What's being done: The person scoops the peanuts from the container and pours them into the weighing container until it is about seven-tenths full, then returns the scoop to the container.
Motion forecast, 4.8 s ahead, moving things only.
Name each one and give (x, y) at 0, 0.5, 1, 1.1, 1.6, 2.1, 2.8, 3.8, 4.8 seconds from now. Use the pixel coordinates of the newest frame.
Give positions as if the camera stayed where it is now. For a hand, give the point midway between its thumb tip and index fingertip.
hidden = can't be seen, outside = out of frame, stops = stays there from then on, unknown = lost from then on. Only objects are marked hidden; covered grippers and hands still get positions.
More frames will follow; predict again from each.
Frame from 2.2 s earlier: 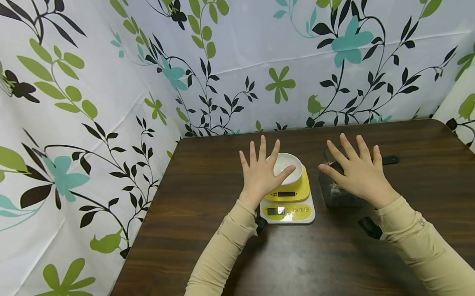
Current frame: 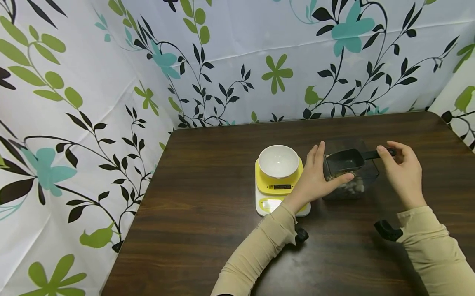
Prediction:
black plastic scoop: (356, 158) (357, 159) (365, 152) (369, 149) (370, 152) (363, 158) (359, 158) stops
right hand: (378, 145) (374, 148) (388, 144) (392, 140) (379, 139) (369, 146) (367, 149) (372, 146) (371, 149)

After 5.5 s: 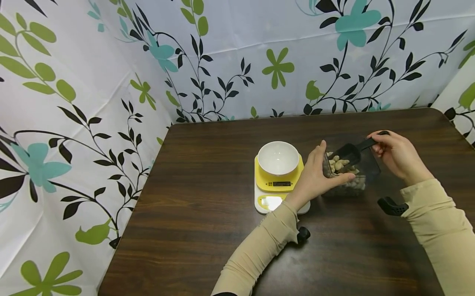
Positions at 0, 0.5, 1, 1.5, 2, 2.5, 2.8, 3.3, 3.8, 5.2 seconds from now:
black plastic scoop: (355, 150) (357, 151) (354, 151) (358, 152) (355, 153) (360, 152) (360, 152) (361, 154) (363, 153) (366, 142)
small scoopful of peanuts: hidden hidden hidden hidden hidden hidden (341, 163) (342, 163) (343, 161) (346, 146)
right hand: (366, 136) (369, 138) (366, 137) (373, 139) (368, 140) (374, 139) (374, 139) (375, 140) (378, 141) (386, 133)

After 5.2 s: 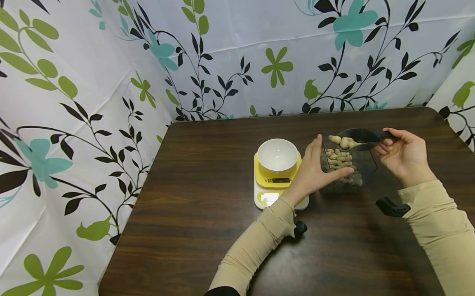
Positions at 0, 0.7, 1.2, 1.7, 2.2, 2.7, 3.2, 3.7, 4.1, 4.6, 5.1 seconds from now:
black plastic scoop: (364, 138) (345, 124) (319, 130) (309, 137) (307, 141) (306, 145) (307, 147) (307, 146) (308, 142) (351, 123) (364, 140)
small scoopful of peanuts: (344, 142) (320, 125) (298, 132) (294, 141) (293, 146) (293, 151) (278, 162) stops
left hand: (329, 151) (303, 142) (274, 147) (271, 153) stops
right hand: (383, 130) (364, 119) (338, 124) (327, 130) (323, 132) (320, 134) (319, 133) (320, 132) (325, 127) (372, 108) (373, 121)

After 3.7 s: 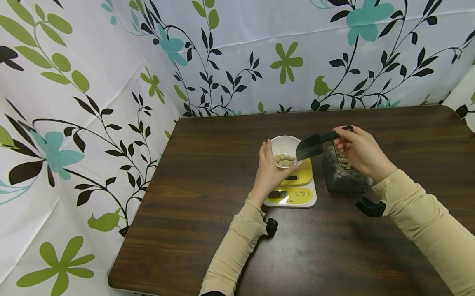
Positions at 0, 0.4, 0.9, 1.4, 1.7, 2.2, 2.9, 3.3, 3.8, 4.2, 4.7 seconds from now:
black plastic scoop: (317, 143) (318, 139) (364, 120) (376, 138) (372, 141) (370, 144) (368, 148) (369, 149) (364, 152) stops
left hand: (279, 152) (283, 149) (318, 144) (343, 153) stops
right hand: (330, 129) (336, 124) (387, 104) (386, 118) (375, 124) (371, 129) (375, 134) (372, 135) (371, 138) stops

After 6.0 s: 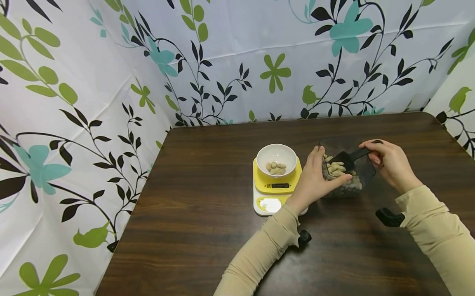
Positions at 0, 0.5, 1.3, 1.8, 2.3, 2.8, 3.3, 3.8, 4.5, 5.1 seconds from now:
black plastic scoop: (350, 158) (350, 159) (355, 158) (357, 157) (359, 156) (360, 155) (361, 149) (341, 133) (306, 138) (303, 145)
heaped scoopful of peanuts: (336, 168) (337, 167) (339, 161) (342, 158) (343, 158) (344, 156) (344, 151) (325, 136) (293, 141) (290, 149)
right hand: (358, 143) (360, 143) (370, 147) (375, 147) (378, 146) (380, 145) (381, 138) (362, 121) (324, 125) (317, 132)

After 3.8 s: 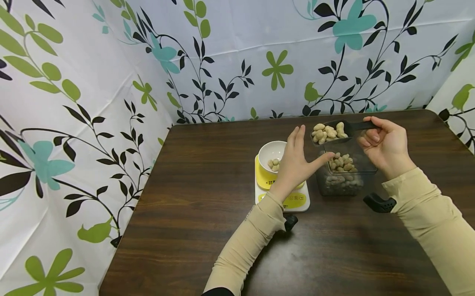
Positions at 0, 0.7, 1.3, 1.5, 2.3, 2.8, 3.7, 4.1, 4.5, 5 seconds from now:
black plastic scoop: (344, 130) (309, 134) (305, 142) (304, 143) (304, 148) (305, 145) (310, 141) (310, 139) (312, 137) (345, 126)
heaped scoopful of peanuts: (328, 132) (296, 137) (293, 145) (292, 146) (290, 154) (282, 159) stops
left hand: (313, 139) (272, 142) (270, 155) stops
right hand: (364, 118) (326, 122) (319, 129) (318, 130) (314, 133) (313, 130) (321, 127) (324, 126) (327, 122) (363, 111)

